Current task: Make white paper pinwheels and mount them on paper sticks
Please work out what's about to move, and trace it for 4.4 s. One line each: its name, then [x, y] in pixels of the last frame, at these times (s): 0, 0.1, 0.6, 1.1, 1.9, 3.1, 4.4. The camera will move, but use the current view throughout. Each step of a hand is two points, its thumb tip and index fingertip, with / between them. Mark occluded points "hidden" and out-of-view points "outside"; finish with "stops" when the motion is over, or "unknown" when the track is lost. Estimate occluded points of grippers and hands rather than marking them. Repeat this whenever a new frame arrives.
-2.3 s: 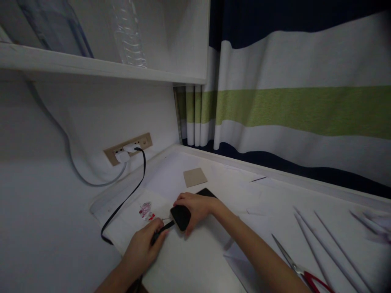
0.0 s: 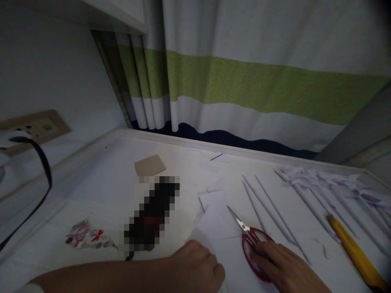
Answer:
white paper pinwheel sheet: [219, 243] [219, 243] [222, 247] [218, 251] [220, 258] [217, 252] [219, 247]
left hand: [215, 282]/[213, 279] [213, 277]/[212, 276] [215, 265]/[215, 272] [214, 262]/[217, 268] [220, 253]/[219, 262] [213, 249]/[213, 252] [225, 244]/[213, 248]
right hand: [263, 264]/[248, 258] [262, 266]/[248, 260] [260, 264]/[250, 258] [234, 260]/[223, 250] [230, 271]/[225, 263] [222, 255]/[220, 243] [225, 244]/[222, 236]

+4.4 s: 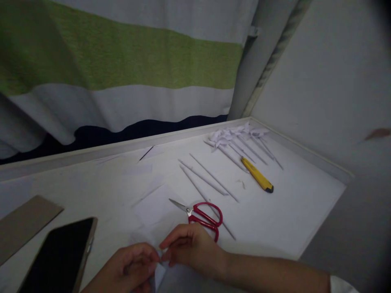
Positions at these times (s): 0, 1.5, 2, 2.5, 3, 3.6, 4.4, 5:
white paper pinwheel sheet: [161, 269] [157, 266] [160, 263] [163, 262] [164, 261] [161, 258] [158, 261] [142, 271]
left hand: [164, 262]/[159, 271] [152, 263]/[152, 262] [153, 267]/[153, 266] [152, 269]/[153, 268] [154, 265]/[152, 268] [157, 264]/[151, 271] [147, 270]/[147, 272] [143, 268]/[145, 267]
right hand: [162, 264]/[162, 251] [169, 260]/[163, 252] [174, 242]/[171, 230] [181, 225]/[178, 213] [201, 205]/[194, 185] [220, 179]/[215, 171] [171, 233]/[164, 226] [149, 258]/[140, 253]

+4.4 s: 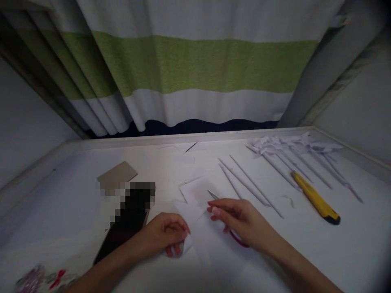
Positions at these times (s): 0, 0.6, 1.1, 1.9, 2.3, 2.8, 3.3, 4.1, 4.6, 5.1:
white paper pinwheel sheet: [198, 233] [187, 234] stops
right hand: [215, 213]/[207, 207] [192, 227]/[186, 220] [190, 240]/[189, 235] [191, 241]/[191, 241] [191, 240]/[192, 241] [191, 240]/[191, 242] [193, 240]/[192, 242] [194, 238]/[189, 237] [191, 237]/[189, 236] [192, 236]/[190, 235]

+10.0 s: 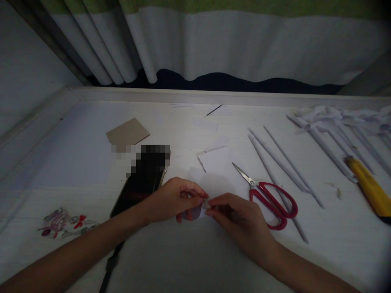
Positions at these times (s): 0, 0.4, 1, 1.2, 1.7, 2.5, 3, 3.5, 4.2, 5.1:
white paper pinwheel sheet: [205, 208] [204, 208] [206, 210] [206, 211] [206, 212] [206, 215] [206, 215] [206, 215] [218, 217] [215, 215]
left hand: [205, 201]/[208, 201] [206, 200]/[207, 202] [206, 224]/[205, 206] [207, 223]/[206, 207] [207, 224]/[207, 209] [208, 232]/[205, 212] [207, 231]/[205, 213] [207, 223]/[206, 213] [205, 229]/[207, 218] [199, 223]/[201, 215]
right hand: [209, 214]/[208, 207] [209, 214]/[207, 208] [211, 211]/[208, 212] [212, 210]/[208, 211] [211, 211]/[208, 208] [213, 218]/[207, 216] [212, 217]/[208, 217] [212, 219]/[208, 218] [240, 195]/[234, 192] [230, 212]/[224, 197]

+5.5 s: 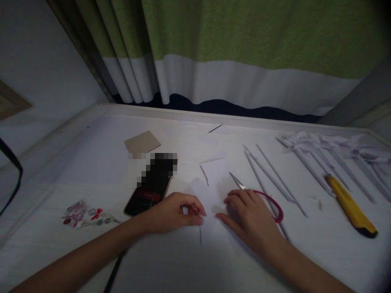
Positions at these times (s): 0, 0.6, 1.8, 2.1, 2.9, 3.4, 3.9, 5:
white paper pinwheel sheet: [213, 218] [211, 219] [208, 226] stops
left hand: [203, 223]/[204, 219] [203, 229]/[205, 221] [200, 240]/[202, 232] [201, 239]/[203, 230] [203, 238]/[202, 228] [203, 241]/[201, 227] [203, 240]/[203, 229] [203, 243]/[201, 222]
right hand: [221, 214]/[226, 205] [226, 222]/[216, 214] [213, 220]/[209, 221] [213, 221]/[204, 222] [213, 221]/[206, 220] [213, 222]/[205, 221] stops

